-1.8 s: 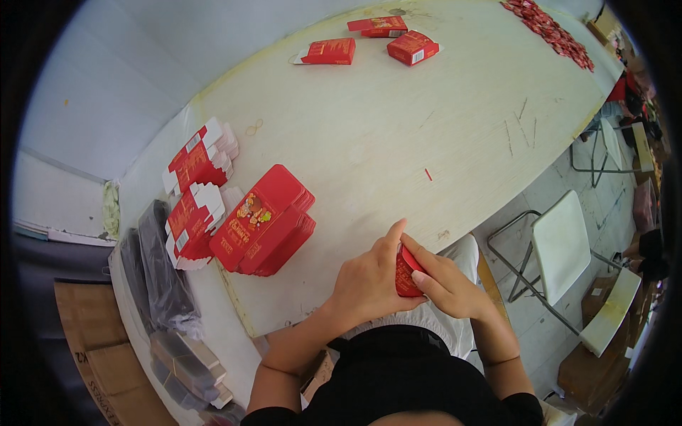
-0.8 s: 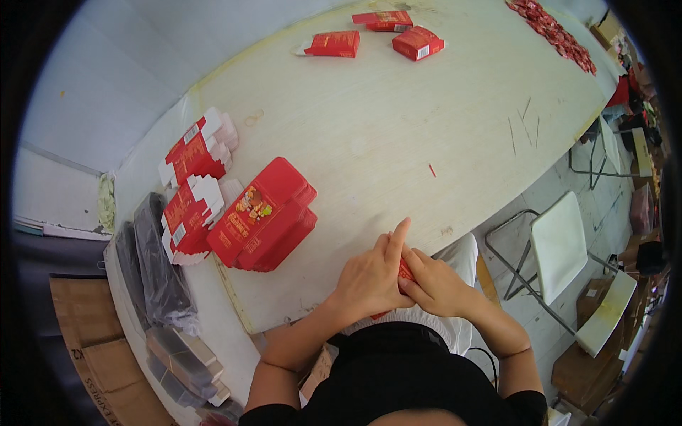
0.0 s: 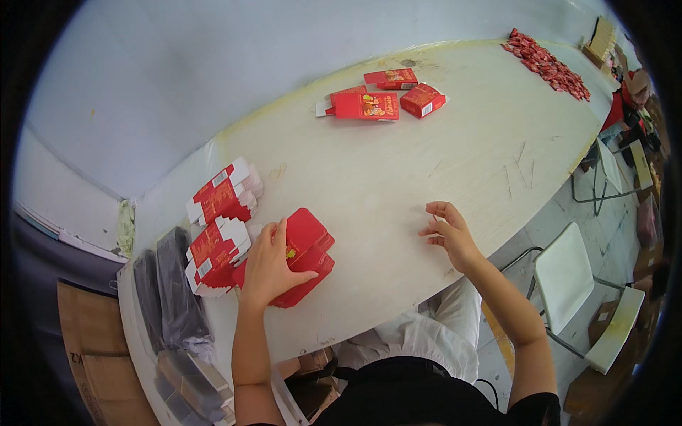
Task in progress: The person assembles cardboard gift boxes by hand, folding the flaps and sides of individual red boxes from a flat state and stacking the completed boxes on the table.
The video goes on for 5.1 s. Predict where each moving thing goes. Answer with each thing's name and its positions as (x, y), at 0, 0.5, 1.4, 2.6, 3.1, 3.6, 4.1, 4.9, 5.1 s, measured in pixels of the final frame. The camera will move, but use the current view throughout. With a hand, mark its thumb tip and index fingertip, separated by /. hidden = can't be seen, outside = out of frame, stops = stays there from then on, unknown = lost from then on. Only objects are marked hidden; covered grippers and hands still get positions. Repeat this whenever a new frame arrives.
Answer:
stack of flat red box blanks: (295, 253) (290, 258) (291, 275) (309, 290) (308, 289) (288, 240) (308, 253) stops
thin yellow rubber band: hidden hidden (307, 265) (331, 319) (340, 334) hidden hidden hidden hidden
red cardboard gift box: hidden hidden hidden hidden hidden hidden hidden (294, 244) (309, 266)
left hand: (312, 274)/(281, 219) (315, 271)/(281, 211) (301, 290)/(279, 254) (320, 306)/(326, 275) (296, 321)/(303, 276) (284, 237)/(283, 226) (310, 254)/(285, 221) (311, 274)/(278, 219) (316, 324)/(301, 242)
right hand: (431, 221)/(427, 208) (430, 242)/(424, 228) (325, 272)/(322, 265) (366, 299)/(392, 292) (378, 315)/(410, 301) (323, 365)/(332, 361) (279, 340)/(260, 329) (393, 309)/(389, 298) (398, 307)/(397, 285)

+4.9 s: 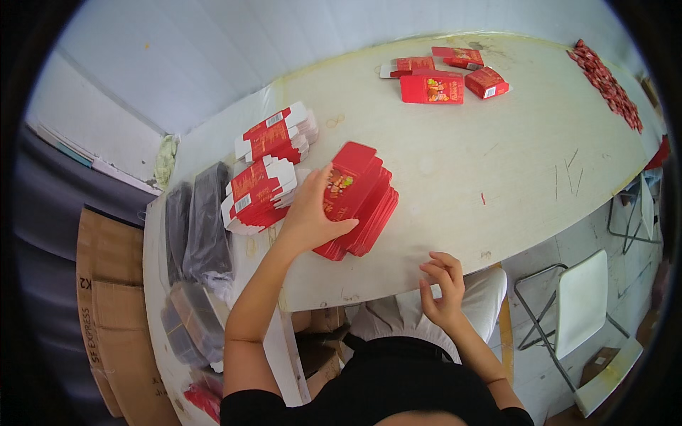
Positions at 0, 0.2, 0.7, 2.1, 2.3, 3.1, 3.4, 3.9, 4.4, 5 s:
red cardboard gift box: (342, 192) (356, 213) (403, 264) (418, 299) (410, 311) (439, 272) (443, 273) (448, 272) (440, 272) (420, 252)
left hand: (353, 225)/(330, 165) (353, 271)/(352, 188) (369, 288)/(415, 248) (432, 293)/(442, 248) (426, 306)/(438, 240) (427, 305)/(435, 242) (424, 289)/(440, 248) (429, 292)/(447, 247) (435, 286)/(455, 248) (433, 283)/(431, 238)
right hand: (424, 280)/(424, 267) (431, 276)/(437, 252) (416, 275)/(431, 236) (441, 271)/(444, 219) (439, 306)/(435, 247) (457, 279)/(465, 233) (468, 269)/(460, 241) (471, 272)/(476, 236) (455, 275)/(472, 240) (434, 238)/(428, 222)

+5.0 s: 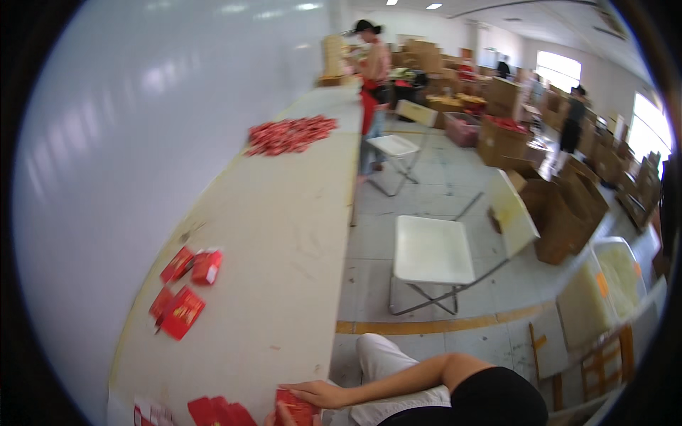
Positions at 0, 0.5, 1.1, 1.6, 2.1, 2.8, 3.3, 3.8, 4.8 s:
stack of flat red box blanks: (222, 413) (222, 413) outside outside (299, 415) (258, 405) outside stops
red cardboard gift box: (295, 408) (179, 249) (178, 242) stops
red cardboard gift box: hidden hidden hidden hidden hidden hidden (250, 412) (255, 401) (302, 413)
left hand: (321, 414)/(282, 400) outside outside/(208, 425) outside/(222, 414) (292, 422)/(268, 396) outside outside (277, 421)/(218, 401) (315, 417)/(280, 405)
right hand: (292, 392)/(279, 387) (213, 269)/(218, 263) (263, 405)/(214, 409) (283, 414)/(262, 423) (331, 404)/(313, 410) (247, 394)/(237, 390) (288, 384)/(252, 363) (276, 408)/(253, 394) outside/(265, 395)

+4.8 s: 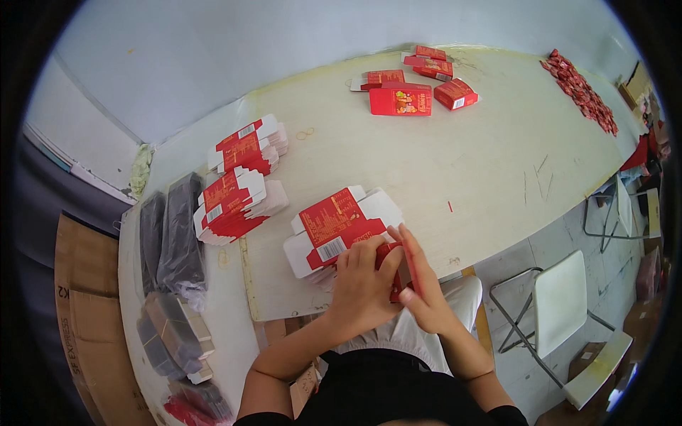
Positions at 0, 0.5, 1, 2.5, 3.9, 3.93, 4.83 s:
red cardboard gift box: (390, 271) (399, 277) (394, 284) (389, 79) stops
red cardboard gift box: (336, 223) (336, 223) (336, 223) (349, 218) (411, 263) (412, 263) (434, 276)
left hand: (400, 287)/(401, 249) (406, 286)/(405, 239) (408, 286)/(412, 249) (358, 256)/(333, 191) (422, 274)/(427, 224) (422, 276)/(429, 226) (431, 287)/(437, 251)
right hand: (396, 291)/(402, 229) (419, 277)/(419, 234) (417, 284)/(420, 236) (395, 232)/(399, 210) (421, 271)/(435, 222) (423, 270)/(433, 223) (442, 272)/(451, 237)

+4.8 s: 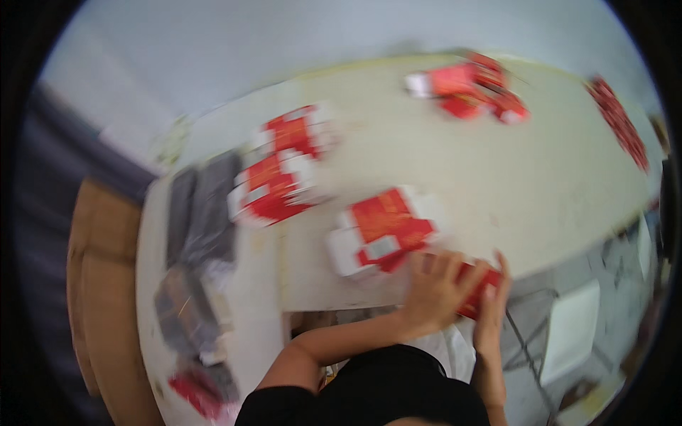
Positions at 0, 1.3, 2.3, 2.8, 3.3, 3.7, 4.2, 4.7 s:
red cardboard gift box: (469, 286) (487, 89) stops
red cardboard gift box: (385, 224) (400, 219) (435, 266) (441, 276) (443, 289) (455, 291) (465, 296) (465, 299)
left hand: (465, 297)/(478, 264) (413, 250)/(403, 186) (444, 279)/(449, 232) (455, 292)/(458, 249) (466, 300)/(480, 254) (453, 311)/(481, 259) (463, 305)/(491, 275) (457, 307)/(492, 280)
right hand: (482, 285)/(492, 251) (513, 206)/(514, 193) (458, 263)/(466, 232) (457, 269)/(463, 238) (467, 290)/(475, 249) (483, 300)/(491, 263) (487, 305)/(502, 268) (485, 309)/(497, 271)

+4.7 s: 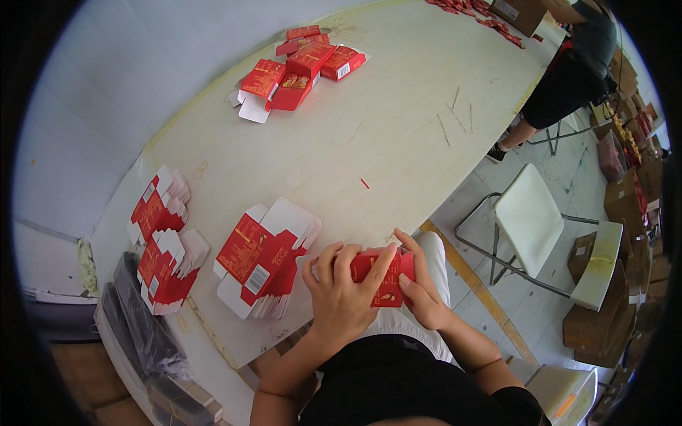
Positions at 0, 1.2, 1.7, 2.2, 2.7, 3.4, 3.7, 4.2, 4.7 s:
red cardboard gift box: (378, 277) (371, 271) (267, 61) (235, 66) stops
red cardboard gift box: (256, 252) (256, 252) (256, 252) (262, 249) (264, 260) (316, 274) (336, 272) (351, 270) (340, 267)
left hand: (375, 287)/(388, 249) (390, 279)/(384, 248) (287, 281)/(226, 232) (290, 278)/(243, 221) (292, 282)/(240, 227) (335, 281)/(321, 240) (351, 278)/(339, 234) (354, 275)/(336, 227) (363, 272)/(343, 232)
right hand: (400, 279)/(394, 234) (382, 288)/(400, 237) (327, 68)/(332, 66) (354, 233)/(346, 208) (316, 266)/(301, 240) (336, 270)/(343, 208) (370, 260)/(341, 216) (363, 268)/(356, 214) (360, 276)/(359, 218)

